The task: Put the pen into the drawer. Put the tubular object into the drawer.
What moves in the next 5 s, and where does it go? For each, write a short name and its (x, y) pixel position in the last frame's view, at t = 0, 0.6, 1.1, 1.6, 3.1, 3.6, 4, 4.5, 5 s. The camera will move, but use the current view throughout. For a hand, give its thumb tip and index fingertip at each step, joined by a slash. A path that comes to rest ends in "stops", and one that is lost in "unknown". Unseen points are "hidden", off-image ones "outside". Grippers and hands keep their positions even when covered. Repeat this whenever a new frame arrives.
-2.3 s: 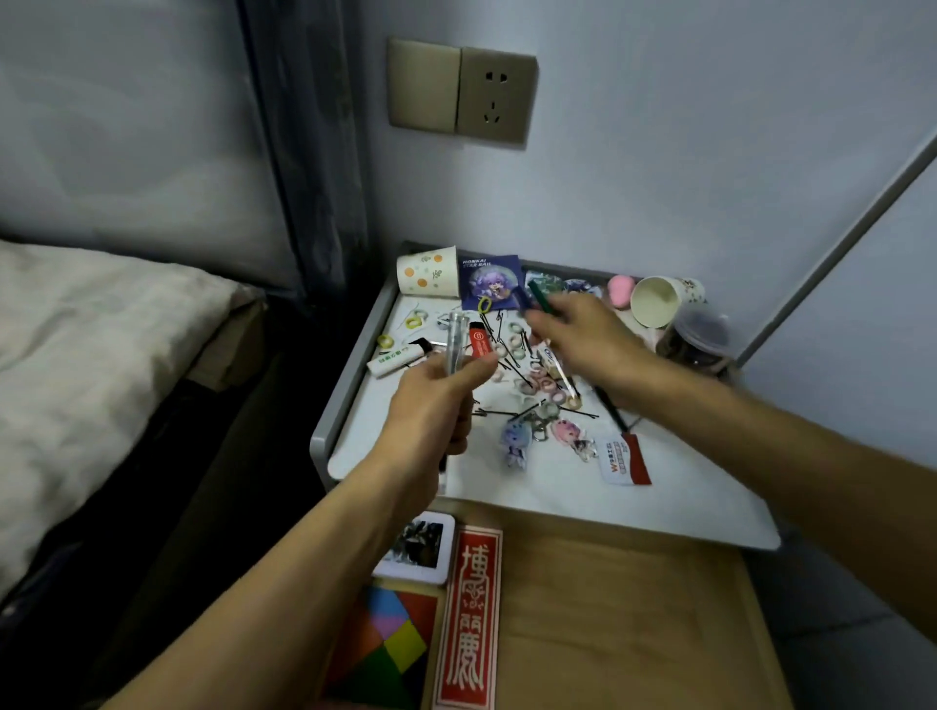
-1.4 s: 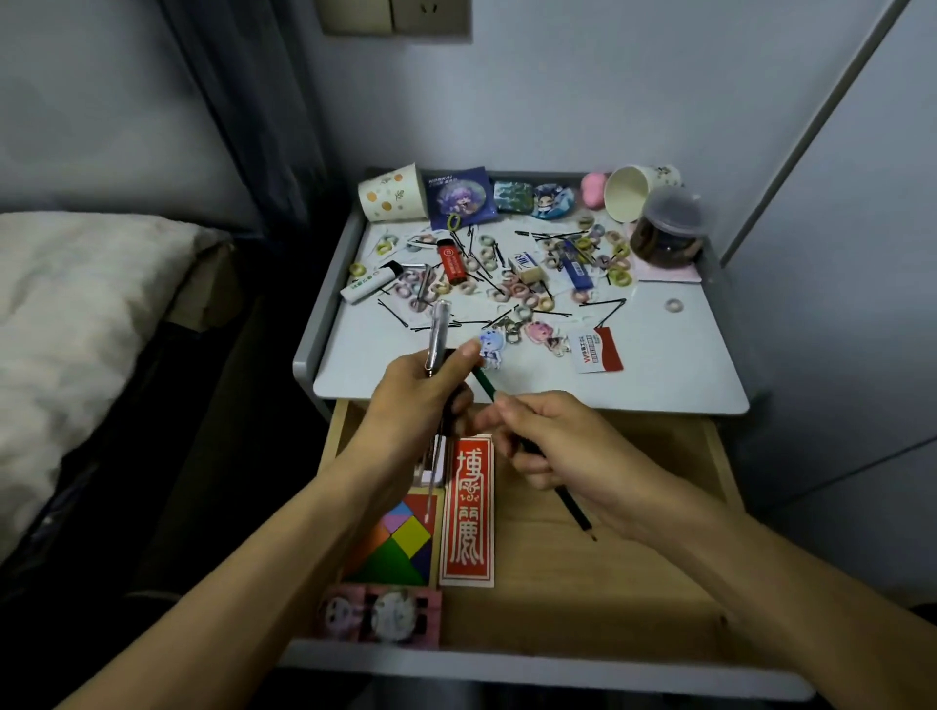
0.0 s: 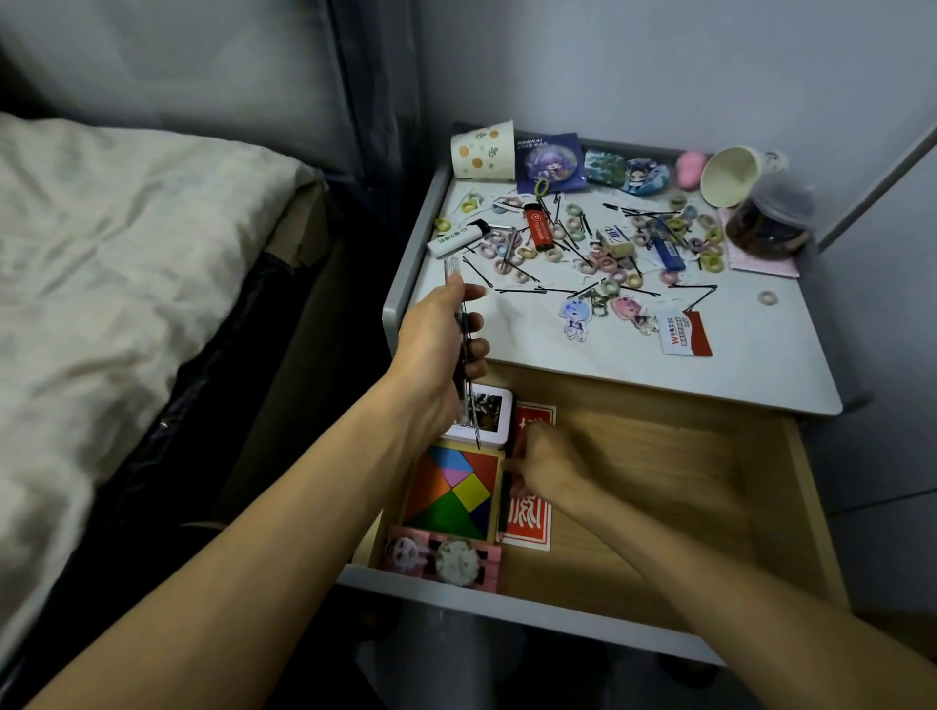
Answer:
clear pen with black grip: (461, 344) (523, 364) (543, 385) (537, 472) (512, 467) stops
blue pen: hidden hidden hidden (438, 378) (526, 463) stops
blue lighter: (666, 250) (666, 250) (666, 250) (666, 250) (666, 250) (666, 250) (666, 250) (666, 250) (656, 229)
left hand: (457, 282)/(486, 297) (543, 318)/(564, 324) (560, 334)/(547, 355) (464, 315)/(480, 318) (456, 366)/(430, 365) (453, 384)/(439, 382) (457, 384)/(444, 385) (513, 266)/(530, 267) (475, 226)/(469, 209)
right hand: (518, 454)/(518, 457) (522, 381)/(527, 384) (542, 400)/(532, 406) (534, 471)/(536, 470) (519, 462)/(524, 439) (530, 428)/(529, 425) (533, 428)/(535, 421) (631, 308)/(624, 300) (664, 243)/(672, 230)

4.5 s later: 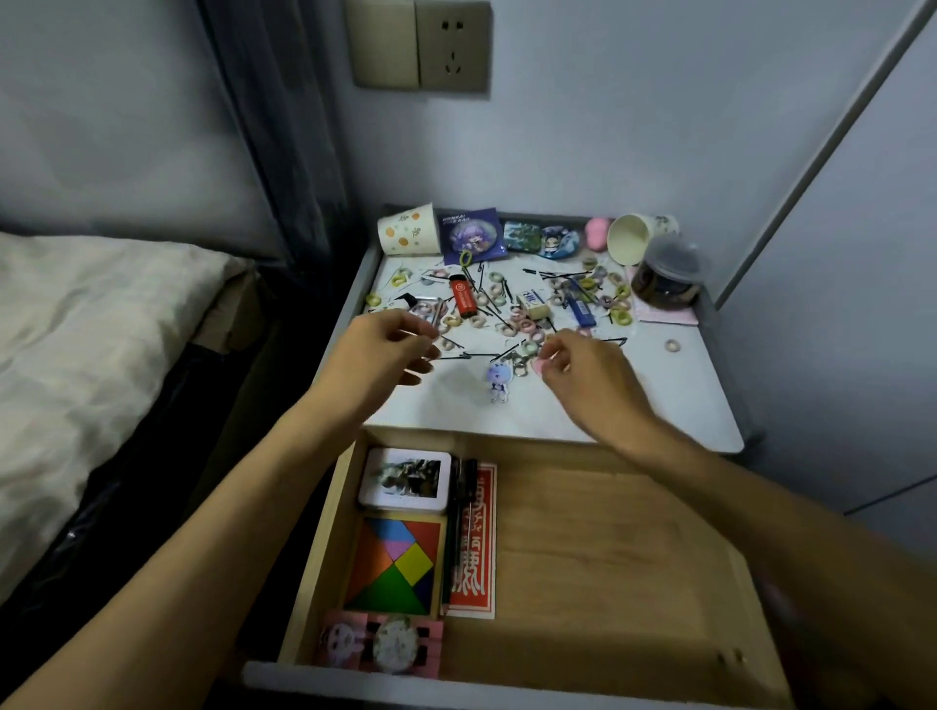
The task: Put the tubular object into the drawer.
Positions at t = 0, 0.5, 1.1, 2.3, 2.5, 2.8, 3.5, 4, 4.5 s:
white lighter: (398, 305) (396, 299) (402, 273) (422, 429) (422, 431) (415, 436) (399, 403) (403, 420) (411, 412)
red lighter: (463, 296) (463, 296) (463, 282) (449, 452) (439, 454) (427, 459) (420, 425) (433, 437) (500, 499)
blue lighter: (578, 307) (571, 285) hidden (507, 456) (501, 472) (484, 499) (489, 489) stops
left hand: (423, 338)/(439, 338) (402, 297)/(396, 280) (400, 268)/(398, 282) (474, 406)/(471, 435) (479, 422)/(465, 454) (463, 424)/(453, 445) (418, 401)/(426, 411) (449, 410)/(430, 428) (423, 394)/(438, 419)
right hand: (544, 363)/(538, 356) (578, 298)/(584, 286) (463, 291)/(475, 295) (496, 435)/(470, 451) (484, 455)/(460, 471) (481, 507)/(471, 516) (485, 494)/(499, 488) (487, 468)/(478, 482) (496, 510)/(494, 516)

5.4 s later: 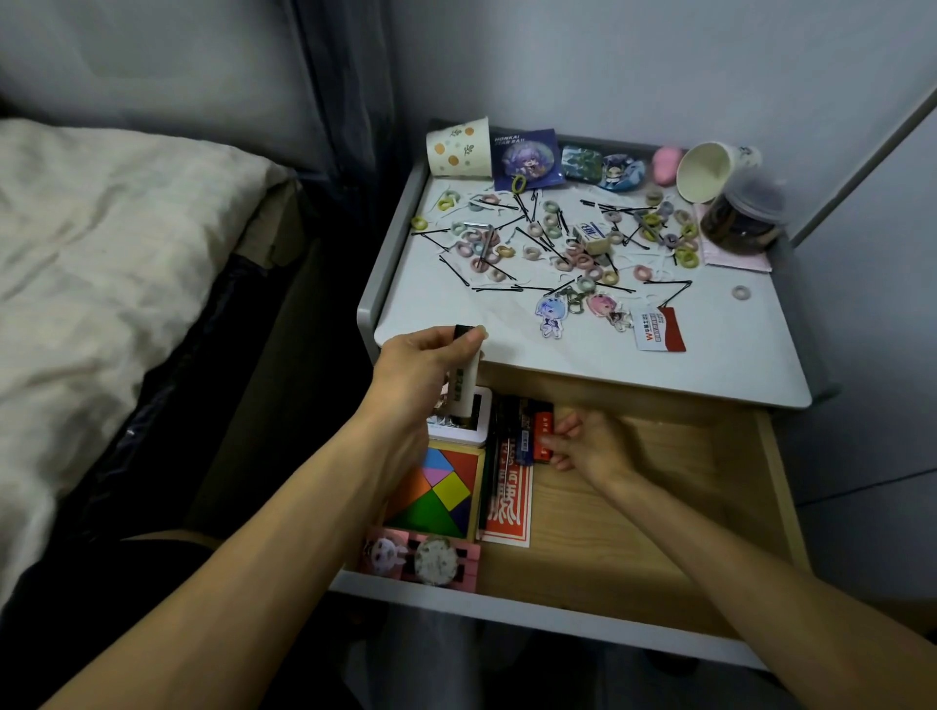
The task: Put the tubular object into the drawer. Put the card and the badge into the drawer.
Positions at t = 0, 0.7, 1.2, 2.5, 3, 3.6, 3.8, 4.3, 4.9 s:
white lighter: (463, 372) (507, 438) (575, 444) (563, 435) stops
round badge in purple packet: (527, 160) (527, 160) (527, 160) (527, 160) (527, 160) (553, 160) (536, 162) (531, 158) (552, 126)
green picture card: (583, 164) (583, 164) (583, 164) (583, 164) (583, 164) (583, 164) (583, 164) (593, 166) (601, 157)
left hand: (481, 330)/(485, 340) (519, 398)/(499, 408) (447, 391)/(423, 383) (492, 359)/(492, 360) (570, 274)/(575, 281) (553, 162)/(543, 140) (545, 188)/(536, 143) (539, 189)/(533, 120) (567, 115)/(568, 77)
right hand: (543, 443)/(555, 434) (520, 428)/(497, 429) (574, 445)/(572, 442) (594, 429)/(591, 430) (656, 333)/(657, 324) (724, 201)/(744, 165) (698, 193)/(700, 162) (615, 177)/(619, 154) (602, 159)/(603, 143)

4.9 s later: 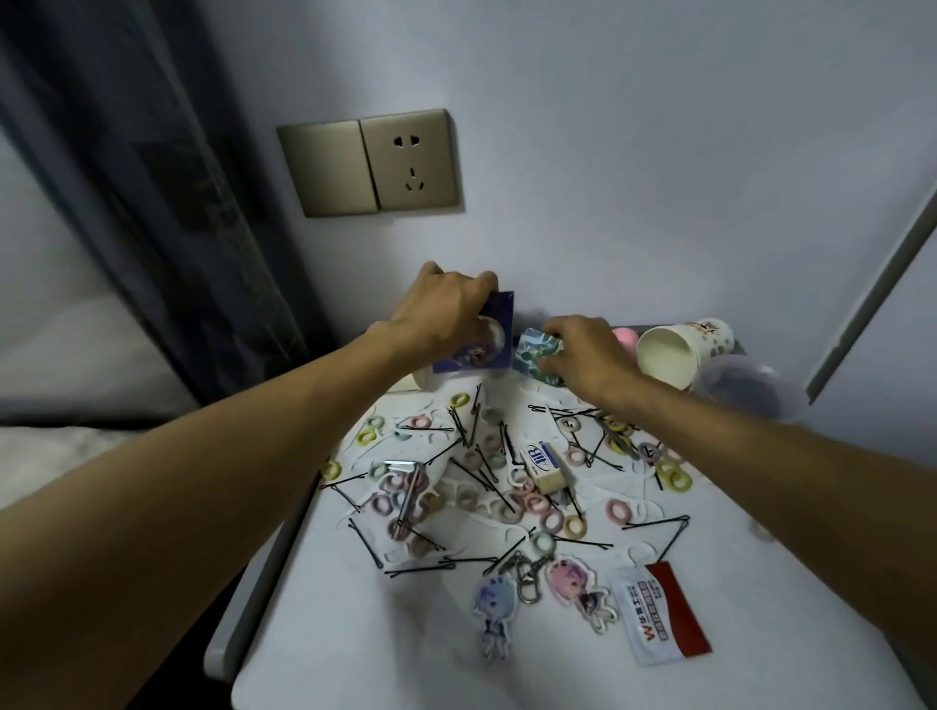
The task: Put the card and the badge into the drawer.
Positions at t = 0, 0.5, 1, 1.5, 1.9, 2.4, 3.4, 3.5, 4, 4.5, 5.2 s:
round badge in purple packet: (476, 334) (492, 595) outside outside outside outside outside outside outside (286, 668) outside
green picture card: (540, 356) (566, 574) (475, 671) (469, 669) (462, 703) outside outside outside outside stops
red and white card: (660, 612) (660, 612) (660, 612) (648, 586) (574, 689) outside outside outside outside hidden hidden
left hand: (490, 321)/(483, 285) (459, 515)/(513, 550) (478, 678)/outside (466, 683)/outside outside outside outside/(181, 700) outside/(179, 698) outside outside/(216, 636) outside
right hand: (542, 357)/(540, 339) (568, 570)/(561, 515) (611, 606)/(650, 565) (624, 620)/(667, 554) (554, 673)/(553, 623) outside outside outside outside outside outside

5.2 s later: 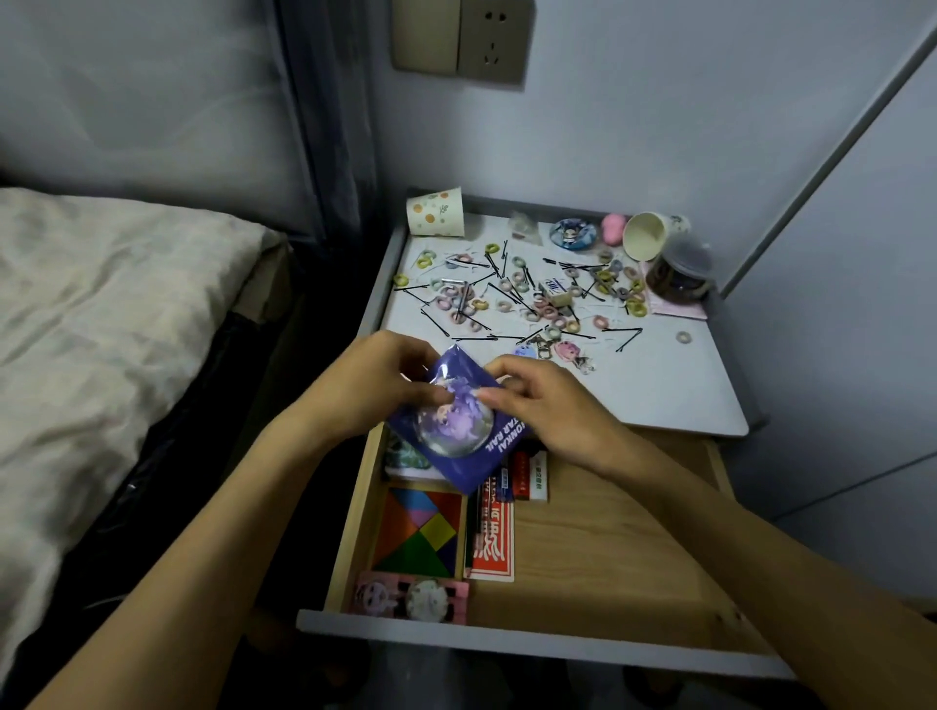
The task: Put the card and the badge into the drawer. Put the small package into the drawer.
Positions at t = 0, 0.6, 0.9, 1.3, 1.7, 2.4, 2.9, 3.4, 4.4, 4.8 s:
round badge in purple packet: (457, 419) (450, 510) (423, 528) (422, 527) (417, 530) stops
metal nail clipper: (461, 300) (461, 300) (461, 300) (461, 300) (461, 300) (461, 300) (461, 300) (464, 292) (491, 306) (489, 305)
left hand: (444, 392)/(440, 376) (412, 412)/(377, 411) (419, 417)/(397, 424) (411, 422)/(400, 426) (411, 424)/(399, 427) (471, 351)/(469, 365) (465, 289)/(457, 289) (459, 290)/(449, 286) (487, 291)/(496, 299) (485, 290)/(497, 301)
right hand: (484, 388)/(474, 384) (493, 512)/(494, 523) (466, 529)/(467, 538) (460, 530)/(461, 532) (445, 530)/(449, 529) (515, 426)/(524, 437) (557, 300)/(567, 280) (585, 259)/(579, 252) (611, 284)/(621, 287) (606, 282)/(620, 281)

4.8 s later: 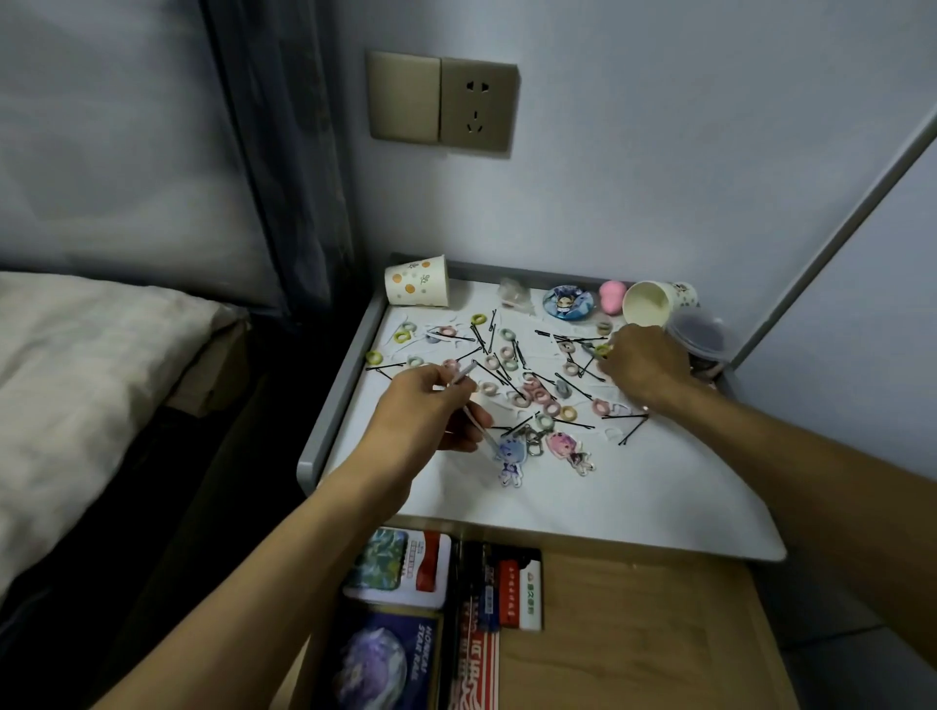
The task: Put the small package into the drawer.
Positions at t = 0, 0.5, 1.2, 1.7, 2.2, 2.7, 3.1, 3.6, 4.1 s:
metal nail clipper: (467, 398) (541, 451) (541, 467) (536, 498) (535, 497) (536, 515) (499, 595) (592, 640) (557, 596)
small eraser in blue and white wrapper: hidden (615, 457) (610, 482) (605, 507) (602, 508) (609, 530) (572, 605) hidden hidden
left hand: (461, 383)/(475, 396) (520, 428)/(543, 448) (523, 453)/(534, 461) (531, 481)/(534, 490) (526, 489)/(527, 498) (533, 504)/(523, 511) (504, 584)/(484, 583) (381, 555)/(353, 532) (386, 550)/(365, 532)
right hand: (607, 360)/(623, 359) (559, 467)/(569, 468) (561, 480)/(565, 491) (552, 517)/(560, 528) (549, 517)/(556, 522) (553, 549)/(560, 549) (510, 627)/(520, 639) (578, 649)/(582, 664) (554, 605)/(561, 620)

